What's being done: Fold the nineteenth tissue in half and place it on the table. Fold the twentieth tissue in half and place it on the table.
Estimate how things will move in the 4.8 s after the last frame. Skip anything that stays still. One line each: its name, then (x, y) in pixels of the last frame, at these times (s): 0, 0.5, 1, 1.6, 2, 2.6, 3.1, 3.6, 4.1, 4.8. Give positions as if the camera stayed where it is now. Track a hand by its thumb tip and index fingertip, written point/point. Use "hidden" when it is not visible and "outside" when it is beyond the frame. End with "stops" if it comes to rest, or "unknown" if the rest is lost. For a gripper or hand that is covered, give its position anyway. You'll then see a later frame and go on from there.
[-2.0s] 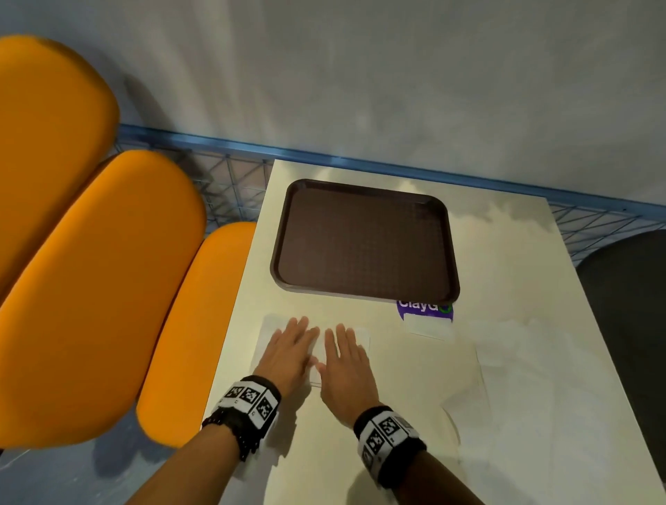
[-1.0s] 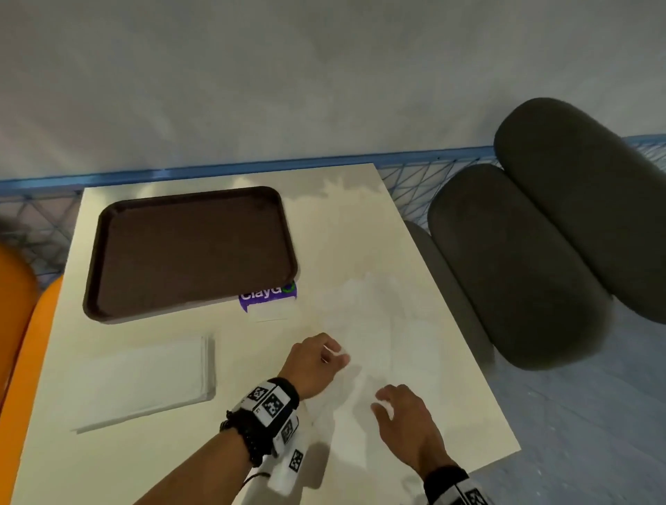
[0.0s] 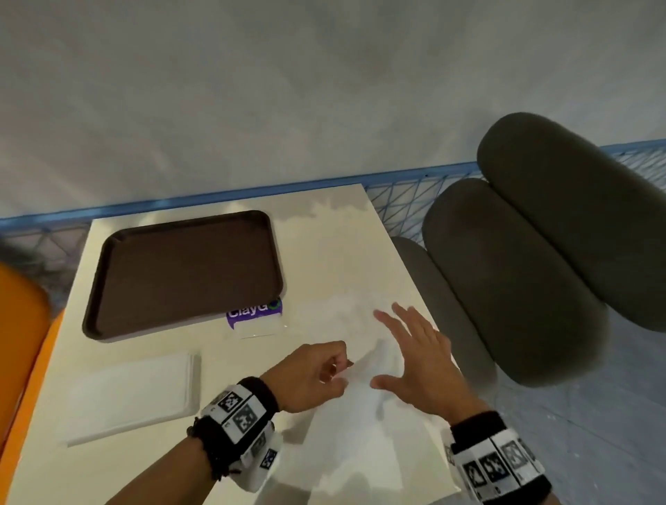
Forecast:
white paper tissue: (352, 411) (229, 355) (175, 359) (102, 455) (61, 460) (98, 486) (95, 442) (119, 394) (111, 392) (111, 392)
left hand: (346, 382)/(337, 377) (103, 369)/(199, 342) (107, 361)/(123, 340) (123, 393)/(128, 363) (121, 409)/(136, 380) (51, 416)/(65, 407) (62, 430)/(70, 438) (78, 395)/(61, 398) (131, 401)/(132, 366) (290, 410)/(271, 422)
right hand: (368, 378)/(375, 316) (285, 333)/(282, 336) (261, 358)/(250, 343) (235, 368)/(214, 348) (117, 411)/(149, 421) (148, 462)/(183, 467) (157, 425)/(164, 432) (177, 367)/(191, 363) (139, 405)/(158, 367) (337, 419)/(343, 409)

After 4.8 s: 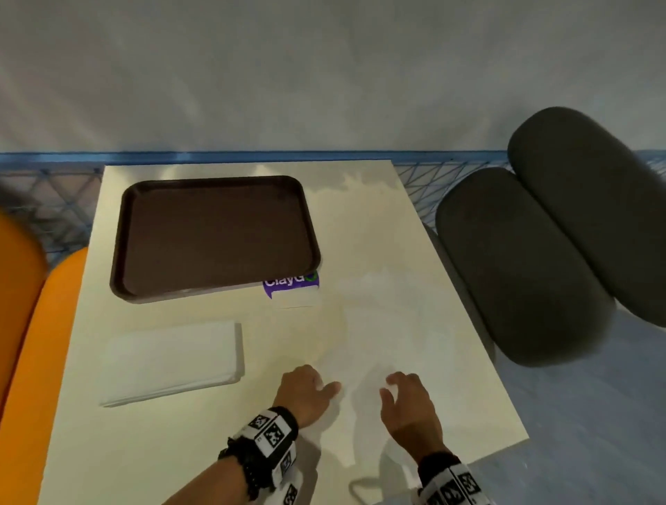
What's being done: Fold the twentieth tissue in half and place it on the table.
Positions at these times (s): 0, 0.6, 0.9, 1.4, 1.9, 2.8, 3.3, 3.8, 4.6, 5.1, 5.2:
white paper tissue: (359, 401) (358, 361) (353, 389) (339, 390) (363, 390) (318, 384) (285, 461) outside (145, 384) (162, 355) (158, 356)
left hand: (340, 380)/(319, 391) (356, 359)/(352, 339) (342, 387)/(348, 372) (253, 336)/(281, 325) (322, 368)/(325, 353) (123, 274)/(211, 312) (305, 406)/(299, 341) (235, 415)/(240, 411) (122, 371)/(127, 375) (116, 352)/(112, 359) (97, 346)/(100, 349)
right hand: (382, 391)/(385, 381) (413, 390)/(415, 387) (377, 393)/(355, 327) (367, 348)/(356, 338) (390, 369)/(376, 356) (390, 323)/(396, 346) (285, 367)/(290, 379) (335, 415)/(317, 369) (212, 372)/(212, 380) (223, 339)/(229, 350) (219, 339)/(235, 345)

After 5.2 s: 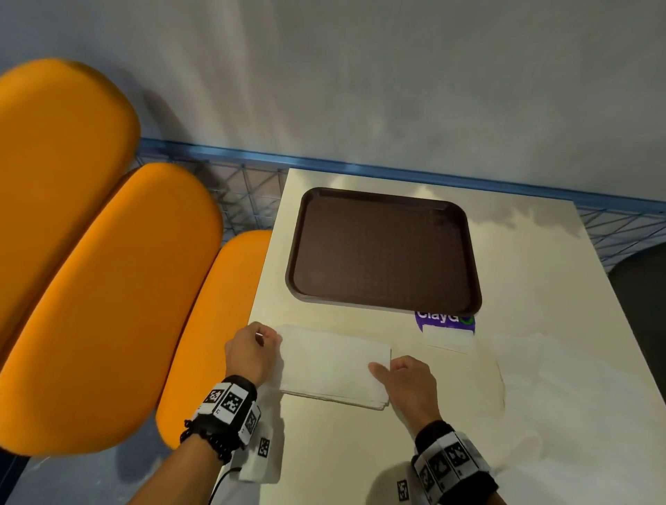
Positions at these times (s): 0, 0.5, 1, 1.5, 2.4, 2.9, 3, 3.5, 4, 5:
white paper tissue: (333, 367) (346, 377) stops
white paper tissue: hidden hidden hidden outside (566, 498) (581, 458) (599, 464) outside outside outside
left hand: (274, 333)/(275, 337) (331, 358)/(329, 328) (364, 368)/(356, 339) (552, 479)/(519, 441) (483, 379)/(501, 410) (509, 421)/(509, 385) (526, 428)/(527, 389) (605, 449)/(548, 440) outside (422, 497)/(398, 468)
right hand: (373, 361)/(386, 372) (331, 371)/(347, 343) (380, 380)/(379, 359) outside/(588, 503) (609, 451)/(576, 435) outside/(624, 434) outside/(659, 444) outside outside/(560, 504) (415, 490)/outside

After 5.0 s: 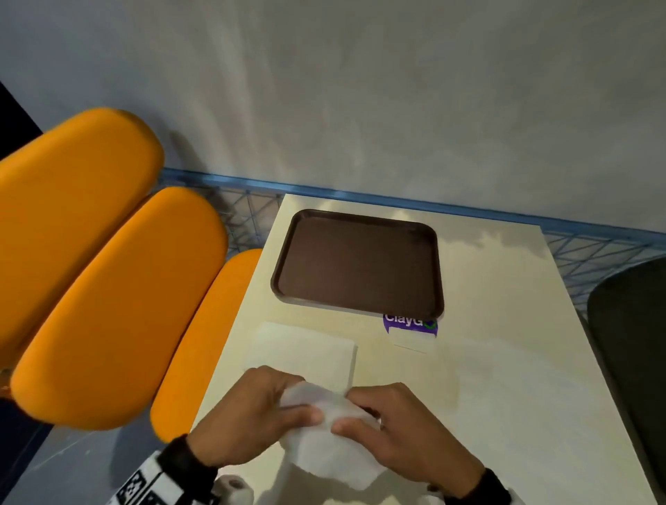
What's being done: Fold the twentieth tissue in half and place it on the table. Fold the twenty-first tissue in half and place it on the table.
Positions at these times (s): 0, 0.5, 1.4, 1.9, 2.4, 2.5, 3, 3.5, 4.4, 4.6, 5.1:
white paper tissue: (328, 437) (300, 354) stops
white paper tissue: hidden hidden hidden hidden (524, 420) (524, 420) (550, 423) (497, 401) (461, 414) (453, 416) (441, 439)
left hand: (332, 418)/(324, 406) (272, 341)/(269, 348) (299, 360)/(303, 331) (314, 361)/(295, 323) (498, 395)/(487, 395) (507, 389)/(487, 376) (534, 399)/(521, 397) (507, 393)/(499, 376) (373, 321)/(390, 341) (421, 337)/(423, 350) (499, 438)/(493, 366)
right hand: (332, 420)/(351, 438) (334, 357)/(338, 370) (307, 378)/(323, 342) (324, 359)/(334, 329) (532, 478)/(528, 472) (537, 498)/(533, 483) outside/(535, 496) (558, 425)/(529, 423) (549, 442)/(547, 446) (548, 428)/(547, 448) (473, 414)/(475, 437)

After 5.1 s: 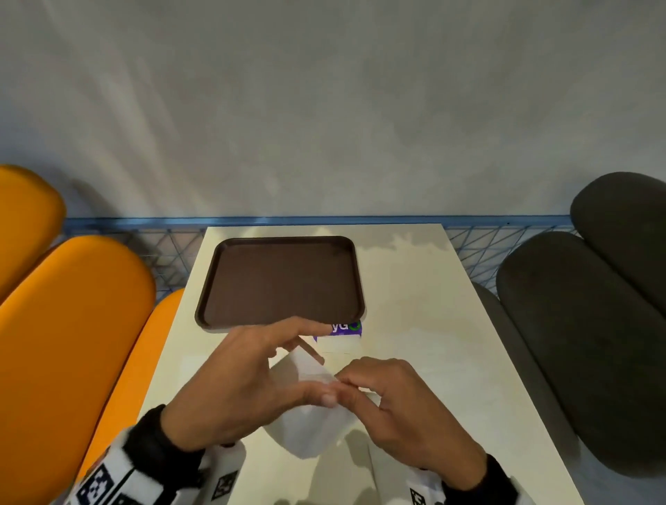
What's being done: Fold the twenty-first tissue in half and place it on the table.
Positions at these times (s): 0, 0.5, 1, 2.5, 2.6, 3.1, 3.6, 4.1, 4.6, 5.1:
white paper tissue: (307, 411) (321, 436) (284, 457) (215, 377) stops
white paper tissue: hidden hidden hidden hidden hidden (431, 401) (431, 401) (377, 391) (334, 382) (343, 381)
left hand: (338, 394)/(341, 338) (332, 414)/(326, 414) (291, 445)/(290, 439) (224, 377)/(223, 354) (225, 378)/(217, 352) (359, 399)/(355, 400) (408, 382)/(408, 368) (372, 380)/(381, 360) (285, 358)/(284, 339) (286, 362)/(298, 344)
right hand: (333, 383)/(342, 404) (372, 457)/(365, 413) (294, 449)/(336, 459) (231, 383)/(268, 356) (231, 381)/(269, 353) (402, 419)/(405, 412) (447, 447)/(450, 428) (453, 384)/(429, 400) (381, 359)/(369, 345) (386, 358)/(380, 348)

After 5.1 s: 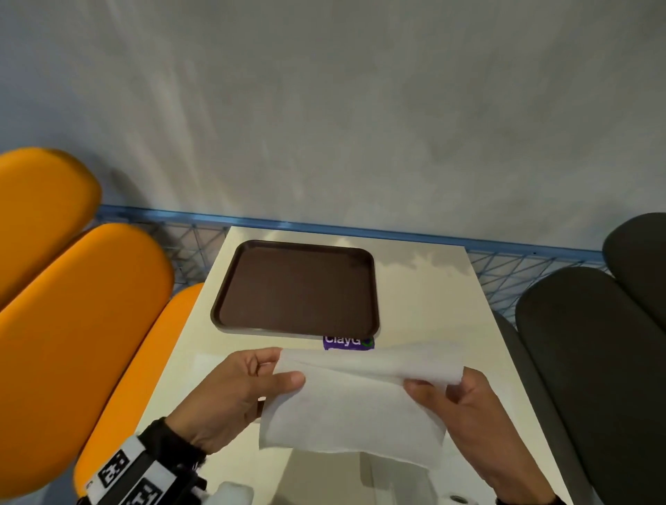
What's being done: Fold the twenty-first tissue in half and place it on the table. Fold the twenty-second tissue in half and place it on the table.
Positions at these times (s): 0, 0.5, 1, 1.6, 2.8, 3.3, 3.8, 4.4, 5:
white paper tissue: (356, 401) (354, 410) (360, 428) (325, 442) (241, 390) (238, 384) stops
left hand: (303, 377)/(315, 359) (251, 336)/(290, 351) (312, 378)/(313, 376) (355, 419)/(355, 408) (204, 374)/(187, 387) (221, 367)/(221, 352) (248, 403)/(238, 355) (409, 455)/(390, 413) (414, 431)/(396, 426)
right hand: (406, 385)/(401, 374) (432, 389)/(434, 413) (425, 422)/(422, 428) (341, 414)/(355, 440) (267, 382)/(267, 384) (254, 372)/(261, 359) (247, 393)/(259, 359) (418, 490)/(437, 474) (435, 484)/(448, 480)

